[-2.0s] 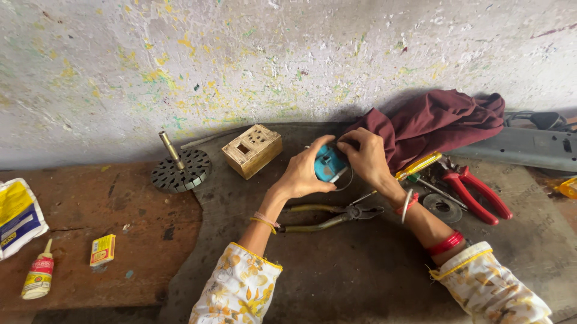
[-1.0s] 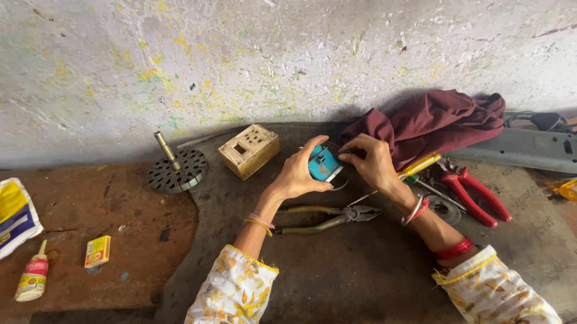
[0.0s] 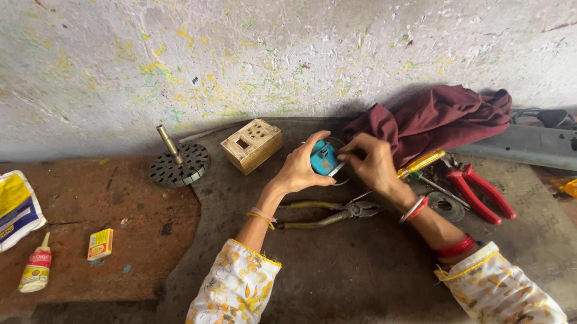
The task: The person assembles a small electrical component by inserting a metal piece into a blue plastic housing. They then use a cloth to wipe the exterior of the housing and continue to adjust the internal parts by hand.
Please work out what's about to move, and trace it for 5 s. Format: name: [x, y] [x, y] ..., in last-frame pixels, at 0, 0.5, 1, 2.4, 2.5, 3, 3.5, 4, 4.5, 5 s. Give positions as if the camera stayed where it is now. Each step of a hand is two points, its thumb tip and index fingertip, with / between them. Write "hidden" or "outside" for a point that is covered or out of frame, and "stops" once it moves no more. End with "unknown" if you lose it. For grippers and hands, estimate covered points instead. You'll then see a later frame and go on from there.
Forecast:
small flat metal piece: [336, 154] [332, 160] [341, 157] hidden hidden [323, 162] stops
left hand: [332, 183]/[327, 132] [333, 183]/[328, 133] [332, 183]/[327, 133] [322, 182]/[315, 138] stops
right hand: [339, 160]/[342, 153] [338, 162]/[344, 155] [342, 161]/[346, 155] [337, 161]/[334, 148] [334, 165]/[331, 152] [330, 164]/[333, 158] [328, 165]/[335, 162] [337, 154]/[344, 151] [331, 162]/[340, 158] [340, 160]/[348, 153]

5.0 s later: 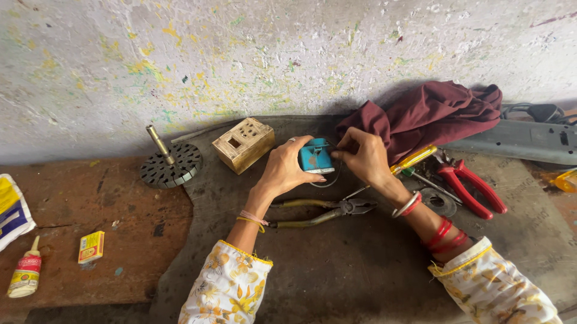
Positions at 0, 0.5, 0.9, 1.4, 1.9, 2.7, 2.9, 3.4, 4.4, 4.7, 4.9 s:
maroon cloth: [422, 117] [422, 117] [422, 117] [422, 117] [422, 117] [426, 118] [429, 117] [415, 125] stops
small flat metal piece: [320, 159] [321, 159] [321, 159] [320, 157] [319, 155] [346, 158] stops
left hand: [322, 180]/[310, 138] [322, 179]/[310, 137] [323, 179]/[312, 136] [323, 180]/[315, 138] [323, 176]/[313, 138] [320, 177]/[310, 136] [321, 177]/[310, 136] [321, 169]/[308, 139] [324, 174]/[306, 128] [315, 160]/[294, 112] [323, 172]/[298, 116]
right hand: [333, 158]/[341, 150] [334, 156]/[341, 150] [330, 164]/[328, 155] [328, 166]/[328, 159] [326, 161]/[327, 153] [355, 135]/[371, 124] [363, 127]/[368, 124] [329, 164]/[327, 157] [345, 155]/[339, 151] [322, 165]/[309, 153] [334, 168]/[329, 164]

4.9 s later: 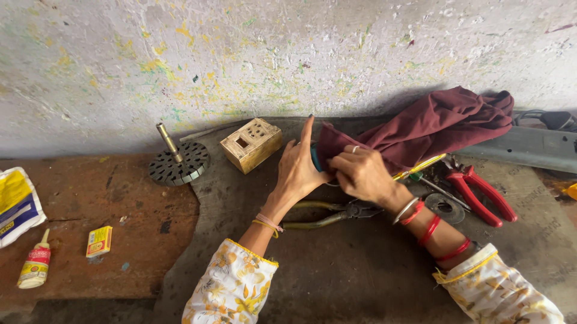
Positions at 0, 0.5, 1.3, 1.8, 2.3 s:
maroon cloth: [424, 129] [422, 128] [443, 121] stops
small flat metal piece: [355, 160] [355, 160] [355, 160] [342, 159] [329, 158]
left hand: [330, 173]/[307, 117] [330, 173]/[308, 115] [331, 177]/[322, 134] [340, 177]/[316, 128] [338, 182]/[323, 131]
right hand: [342, 170]/[337, 165] [339, 173]/[326, 170] [416, 118]/[407, 104] [357, 151]/[352, 136] [340, 159]/[337, 150]

